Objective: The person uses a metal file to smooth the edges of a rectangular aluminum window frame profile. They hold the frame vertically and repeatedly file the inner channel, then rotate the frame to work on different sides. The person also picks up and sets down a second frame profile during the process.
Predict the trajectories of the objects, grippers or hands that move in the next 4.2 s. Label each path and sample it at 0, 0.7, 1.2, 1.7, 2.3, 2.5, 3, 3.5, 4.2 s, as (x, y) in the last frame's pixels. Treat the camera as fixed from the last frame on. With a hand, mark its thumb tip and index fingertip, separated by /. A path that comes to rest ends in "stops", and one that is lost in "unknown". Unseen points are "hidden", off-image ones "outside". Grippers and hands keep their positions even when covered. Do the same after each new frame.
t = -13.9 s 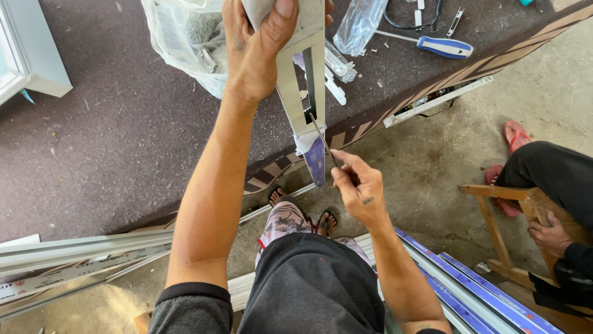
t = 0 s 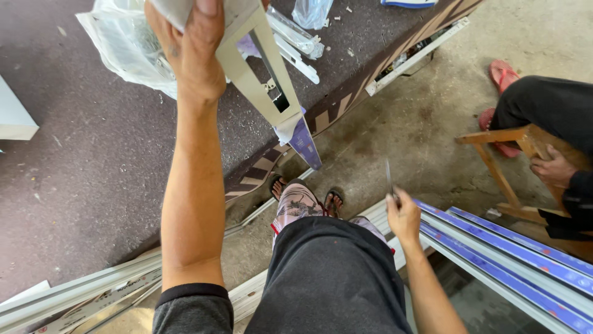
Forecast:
white aluminum window frame with slot and purple film: hidden (263, 74) (264, 75) (262, 70) (262, 69) (263, 75) (261, 74) (264, 69) (251, 93)
thin metal file: (390, 181) (378, 185) (343, 169) (316, 141) (324, 137) (332, 135) (290, 115) (323, 141) (322, 99)
right hand: (383, 187)/(390, 175) (373, 186)/(373, 179) (345, 181)/(342, 168) (324, 158)/(319, 140) (327, 144)/(324, 135) (331, 148)/(329, 153) (295, 127)/(292, 122) (323, 140)/(323, 137) (333, 114)/(333, 111)

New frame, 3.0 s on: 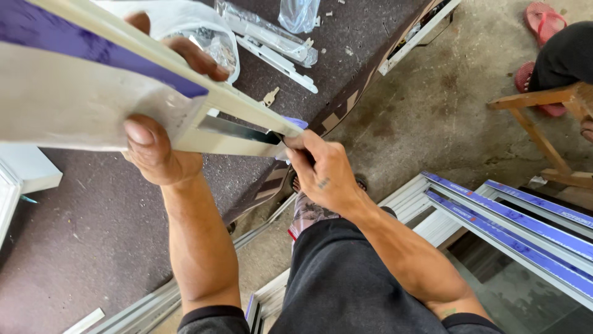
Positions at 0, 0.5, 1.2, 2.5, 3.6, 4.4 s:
white aluminum window frame with slot and purple film: (236, 125) (237, 123) (229, 149) (227, 151) (227, 133) (243, 128)
thin metal file: (285, 140) (325, 161) (317, 117) (317, 118) (300, 118) (315, 127)
left hand: (152, 126)/(147, 15) (180, 103)/(174, 46) (220, 60)/(220, 20) (206, 68)/(216, 21) (196, 72)/(208, 35) (211, 45)/(219, 41)
right hand: (292, 152)/(289, 147) (325, 160)/(325, 156) (332, 133)/(332, 129) (324, 128)/(325, 125) (315, 133)/(319, 131) (321, 137)/(324, 132)

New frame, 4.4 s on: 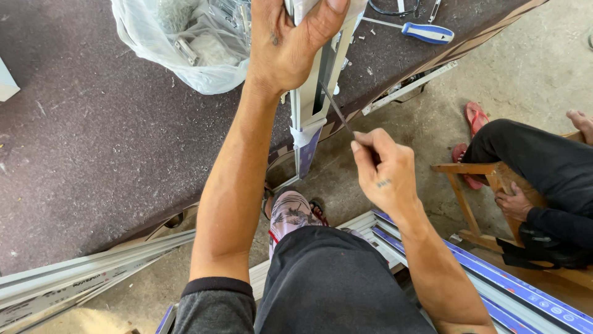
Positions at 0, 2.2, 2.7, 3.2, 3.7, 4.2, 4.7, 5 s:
thin metal file: (343, 119) (322, 116) (328, 128) (319, 118) (323, 119) (320, 114) (369, 195) (356, 202)
right hand: (346, 129)/(349, 126) (334, 136)/(337, 134) (334, 138)/(337, 136) (330, 135)/(334, 133) (329, 130)/(332, 129) (326, 124)/(330, 124) (370, 210)/(371, 207) (359, 214)/(360, 211)

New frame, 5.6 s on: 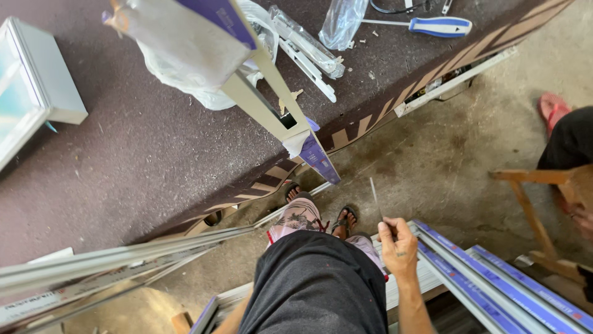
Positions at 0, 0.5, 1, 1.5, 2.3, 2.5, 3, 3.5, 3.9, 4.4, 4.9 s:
white aluminum window frame with slot and purple film: (269, 95) (269, 95) (293, 98) (282, 107) (267, 108) (268, 109) (276, 105) (271, 106) (279, 107) (277, 105) (273, 108)
thin metal file: (378, 206) (357, 188) (335, 161) (336, 151) (327, 156) (337, 145) (326, 156) (336, 139) (328, 149) (338, 139) (323, 152)
left hand: (277, 254)/(283, 260) (264, 93)/(181, 37) outside outside outside (275, 8)/outside (286, 4)/outside outside outside outside (285, 6)/outside
right hand: (381, 222)/(382, 218) (360, 197)/(353, 191) (344, 163)/(332, 168) (345, 149)/(336, 160) (339, 150)/(331, 162) (341, 149)/(333, 161) (340, 147)/(333, 156) (340, 145)/(333, 157) (339, 141)/(332, 151) (335, 143)/(333, 152) (331, 140)/(326, 146)

